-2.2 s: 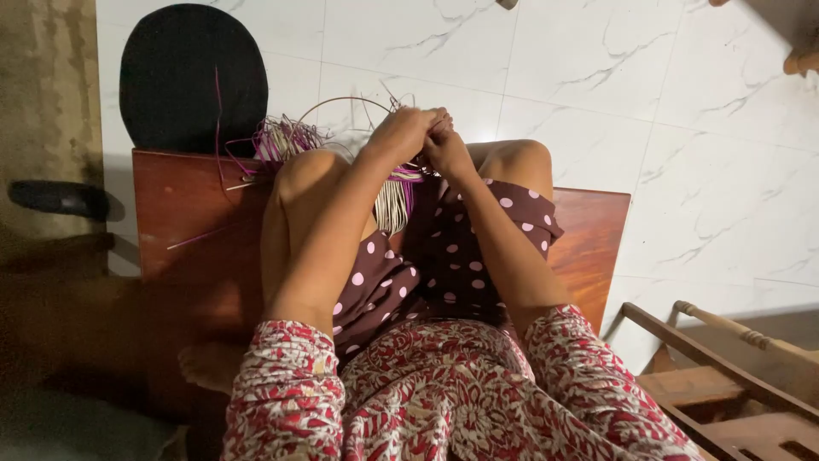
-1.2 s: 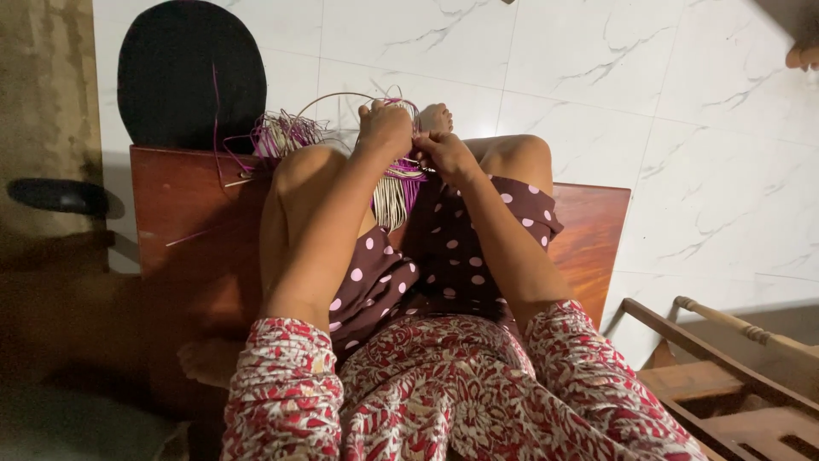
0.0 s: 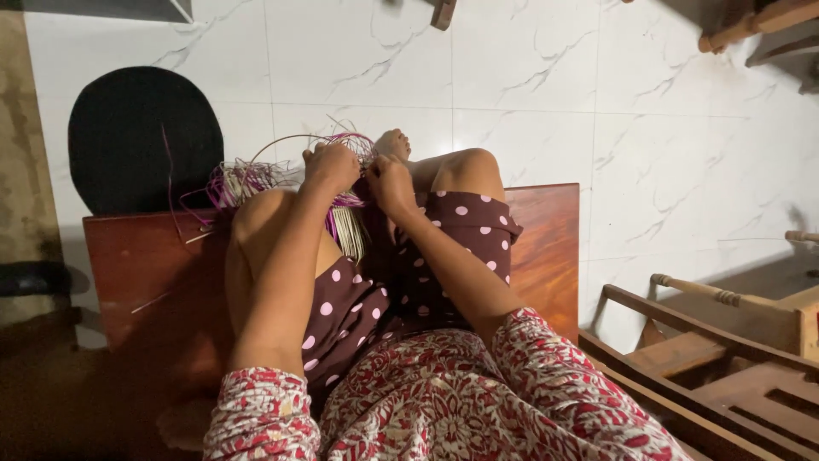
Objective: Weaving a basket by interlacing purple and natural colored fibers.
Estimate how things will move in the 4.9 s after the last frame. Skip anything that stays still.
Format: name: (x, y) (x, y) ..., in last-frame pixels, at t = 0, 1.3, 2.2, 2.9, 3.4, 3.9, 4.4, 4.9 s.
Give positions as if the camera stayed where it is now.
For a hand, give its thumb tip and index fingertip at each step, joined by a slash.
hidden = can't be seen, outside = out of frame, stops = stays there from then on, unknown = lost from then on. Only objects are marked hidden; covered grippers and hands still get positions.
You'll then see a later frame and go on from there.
left hand: (354, 163)/(350, 171) (355, 168)/(355, 171) (415, 109)/(424, 97) (367, 160)/(358, 166) (388, 145)/(381, 156) (420, 93)/(428, 94) (374, 155)/(359, 158) (374, 160)/(354, 160)

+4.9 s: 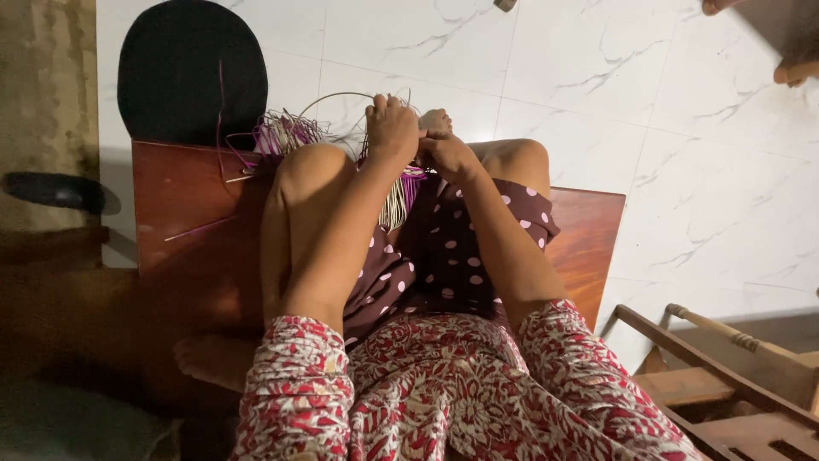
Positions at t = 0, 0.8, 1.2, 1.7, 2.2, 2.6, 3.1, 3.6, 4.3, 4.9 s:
partly woven purple and natural fiber basket: (398, 177) (386, 169) (391, 175) (389, 175) (388, 172) (377, 170) (379, 177) stops
left hand: (425, 132)/(405, 128) (390, 52)/(396, 74) (408, 131)/(397, 142) (409, 130)/(393, 138) (380, 141)/(378, 147) (328, 101)/(328, 102) (338, 121)/(342, 130) (349, 137)/(345, 140) (353, 145)/(346, 144) (350, 139)/(344, 138)
right hand: (413, 146)/(413, 146) (406, 146)/(403, 147) (406, 145)/(405, 143) (401, 140)/(405, 138) (405, 139)/(404, 134) (388, 151)/(392, 143) (357, 146)/(357, 140) (355, 154)/(353, 153) (360, 144)/(353, 137) (370, 166)/(362, 162)

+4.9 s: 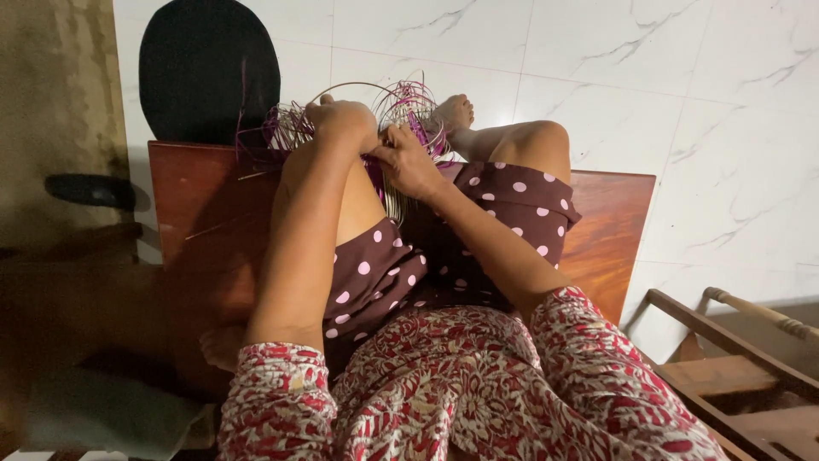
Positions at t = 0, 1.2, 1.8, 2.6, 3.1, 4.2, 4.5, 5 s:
long purple fiber strand: hidden hidden hidden (394, 67) hidden (452, 151) (454, 191) (456, 195)
left hand: (356, 130)/(351, 129) (346, 131)/(326, 115) (414, 115)/(401, 128) (372, 103)/(373, 129) (350, 131)/(346, 138) (344, 125)/(347, 128) (345, 123)/(348, 128) (351, 132)/(348, 132)
right hand: (379, 156)/(370, 153) (372, 174)/(364, 165) (371, 127)/(373, 136) (400, 128)/(397, 124) (402, 149)/(408, 153) (389, 130)/(386, 125) (368, 166)/(368, 153) (369, 162)/(365, 148)

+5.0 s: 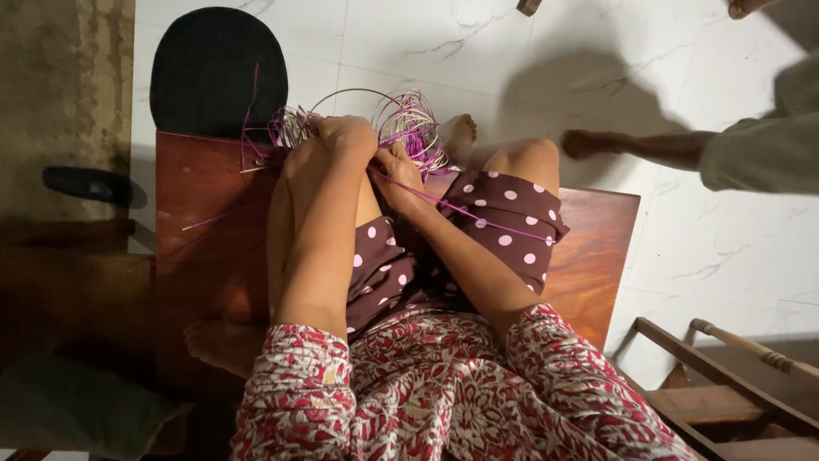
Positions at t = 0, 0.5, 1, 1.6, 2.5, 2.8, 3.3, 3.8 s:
long purple fiber strand: (454, 207) (438, 175) (220, 219) (226, 229) (270, 194) (287, 198) (357, 210) (357, 208)
left hand: (357, 140)/(354, 141) (364, 144)/(349, 137) (276, 190)/(269, 203) (266, 194)/(277, 199) (317, 113)/(313, 128) (346, 125)/(341, 143) (392, 150)/(377, 148) (390, 155)/(379, 153)
right hand: (372, 171)/(370, 157) (372, 167)/(362, 154) (371, 167)/(367, 165) (380, 166)/(368, 156) (429, 147)/(432, 153) (416, 89)/(435, 122) (418, 49)/(416, 63) (419, 161)/(428, 155)

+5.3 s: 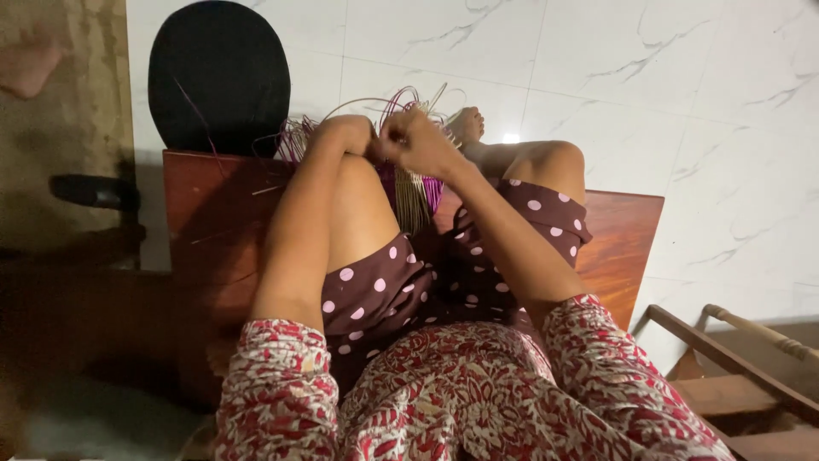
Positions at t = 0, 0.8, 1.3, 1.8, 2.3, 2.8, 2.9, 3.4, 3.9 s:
right hand: (377, 152)/(381, 151) (388, 170)/(389, 164) (383, 136)/(386, 138) (376, 161)/(384, 156) (386, 131)/(391, 133) (380, 159)/(394, 152) (385, 159)/(397, 154) (384, 142)/(400, 146) (393, 158)/(407, 159)

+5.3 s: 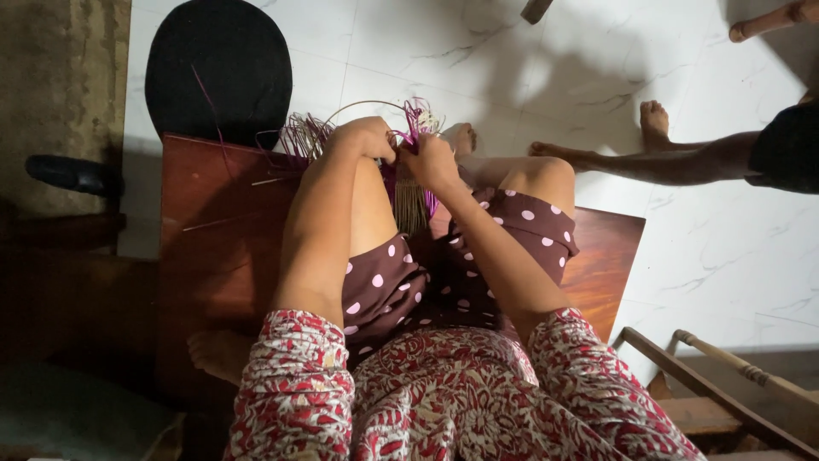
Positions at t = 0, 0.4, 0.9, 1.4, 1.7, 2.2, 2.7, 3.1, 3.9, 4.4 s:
right hand: (402, 153)/(409, 155) (398, 176)/(406, 171) (401, 165)/(416, 173) (400, 149)/(416, 153) (396, 171)/(408, 169) (403, 162)/(420, 168) (401, 147)/(416, 151) (394, 167)/(412, 167) (399, 146)/(416, 153) (401, 169)/(416, 170)

